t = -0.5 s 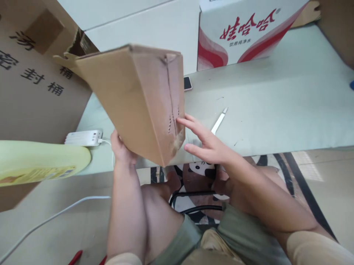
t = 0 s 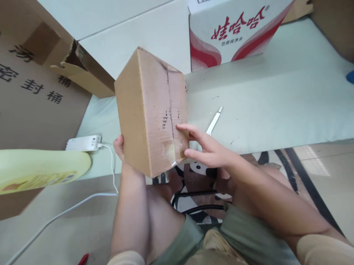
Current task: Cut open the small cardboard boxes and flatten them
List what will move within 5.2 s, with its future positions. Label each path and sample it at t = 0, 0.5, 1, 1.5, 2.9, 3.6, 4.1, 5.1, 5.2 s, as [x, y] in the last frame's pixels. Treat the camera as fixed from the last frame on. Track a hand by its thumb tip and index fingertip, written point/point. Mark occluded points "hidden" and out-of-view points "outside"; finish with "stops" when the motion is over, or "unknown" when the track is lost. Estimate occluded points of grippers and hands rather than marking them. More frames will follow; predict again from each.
small brown cardboard box: [150, 110] [144, 104] [137, 103] [134, 105] [130, 105] [132, 105] [132, 107] [130, 109] [129, 109]
white utility knife: [214, 121] [210, 120] [191, 121] [179, 127] [179, 130] [177, 133] [177, 135] [182, 134] [182, 134]
right hand: [184, 152]/[174, 129] [202, 131]/[205, 132] [201, 136]/[186, 116] [195, 143]/[176, 126] [195, 145]/[175, 127] [192, 147]/[173, 128] [193, 149]/[173, 131] [198, 147]/[176, 132] [198, 148]/[175, 132]

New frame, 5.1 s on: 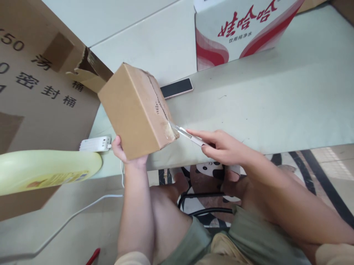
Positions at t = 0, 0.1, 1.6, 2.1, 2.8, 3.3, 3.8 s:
small brown cardboard box: [137, 110] [137, 110] [143, 111] [138, 111] [136, 109] [185, 123] [186, 114]
white utility knife: [189, 136] [189, 136] [190, 144] [192, 142] [211, 113] [232, 123] [232, 123]
left hand: [116, 135]/[127, 129] [116, 134]/[127, 128] [117, 135]/[128, 127] [117, 135]/[127, 125] [117, 129]/[132, 119] [150, 127]/[162, 129] [153, 125]/[144, 119]
right hand: [206, 148]/[182, 132] [205, 149]/[182, 133] [205, 155]/[180, 140] [207, 153]/[182, 138] [219, 126]/[208, 117] [224, 114]/[220, 103] [222, 111]/[225, 106]

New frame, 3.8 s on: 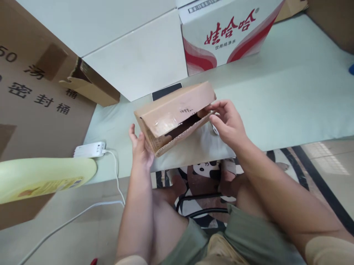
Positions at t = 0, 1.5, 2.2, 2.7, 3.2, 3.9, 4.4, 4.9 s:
small brown cardboard box: [176, 118] [164, 149] [167, 139] [171, 142] [178, 121] [178, 114] [176, 116] [171, 129]
right hand: [208, 114]/[212, 109] [206, 118]/[202, 125] [197, 133]/[195, 114] [212, 110]/[213, 122] [224, 104]/[216, 113] [211, 107]/[210, 119] [204, 111]/[208, 119] [204, 115]/[203, 119]

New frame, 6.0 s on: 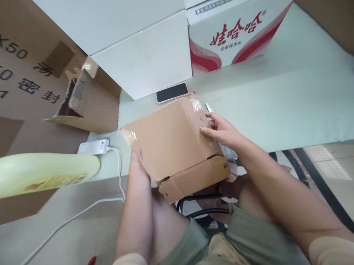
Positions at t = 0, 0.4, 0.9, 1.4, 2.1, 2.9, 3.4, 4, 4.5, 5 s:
small brown cardboard box: [174, 146] [178, 129] [179, 118] [336, 53] [296, 22] stops
small brown cardboard box: [90, 102] [90, 102] [90, 102] [90, 102] [90, 102] [90, 102] [109, 107] [182, 133] [173, 145] [171, 138]
left hand: [135, 131]/[149, 136] [144, 131]/[143, 128] [134, 129]/[138, 125] [134, 130]/[140, 129] [126, 131]/[132, 132] [111, 140]/[113, 144] [86, 159]/[93, 161] [129, 131]/[123, 136] [117, 133]/[112, 140] [96, 145]/[116, 139]
right hand: [200, 129]/[198, 118] [211, 117]/[210, 117] [199, 135]/[202, 136] [318, 100]/[322, 110] [314, 30]/[314, 29] [95, 134]/[78, 127] [106, 120]/[104, 114] [188, 155]/[184, 133] [168, 179]/[156, 169] [186, 145]/[202, 114]

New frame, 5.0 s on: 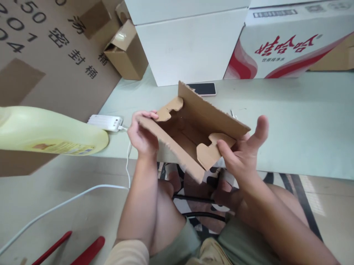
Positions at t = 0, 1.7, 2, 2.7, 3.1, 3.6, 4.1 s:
small brown cardboard box: [191, 132] [194, 121] [181, 121] [180, 124] [180, 127] [180, 127] [178, 116]
white utility knife: [233, 115] [233, 115] [233, 115] [260, 113] [242, 114] [239, 119] [231, 131]
left hand: [129, 119]/[146, 118] [171, 124]/[180, 130] [159, 120]/[172, 120] [163, 119]/[172, 120] [167, 125]/[172, 121] [169, 125]/[175, 120] [170, 120]/[174, 112]
right hand: [219, 144]/[263, 115] [222, 152]/[223, 121] [228, 136]/[222, 130] [247, 127]/[244, 122] [240, 127]/[233, 122] [236, 130]/[233, 120] [228, 137]/[222, 126]

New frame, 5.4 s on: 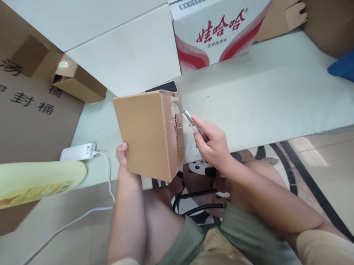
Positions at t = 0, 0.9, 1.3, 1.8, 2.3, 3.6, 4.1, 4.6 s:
small brown cardboard box: [150, 135] [150, 133] [152, 134] [151, 131] [151, 129] [156, 132] [159, 133] [158, 134]
white utility knife: [190, 120] [193, 115] [191, 118] [191, 118] [187, 130] [193, 115] [195, 115] [195, 117]
left hand: [125, 142]/[135, 130] [128, 143]/[137, 131] [134, 145]/[142, 135] [134, 143]/[144, 132] [130, 138]/[140, 128] [137, 143]/[147, 135] [138, 144]/[149, 134] [136, 139]/[146, 131]
right hand: [198, 131]/[186, 116] [199, 128]/[188, 113] [196, 130]/[186, 115] [196, 131]/[185, 116] [191, 136]/[180, 123] [198, 129]/[188, 112] stops

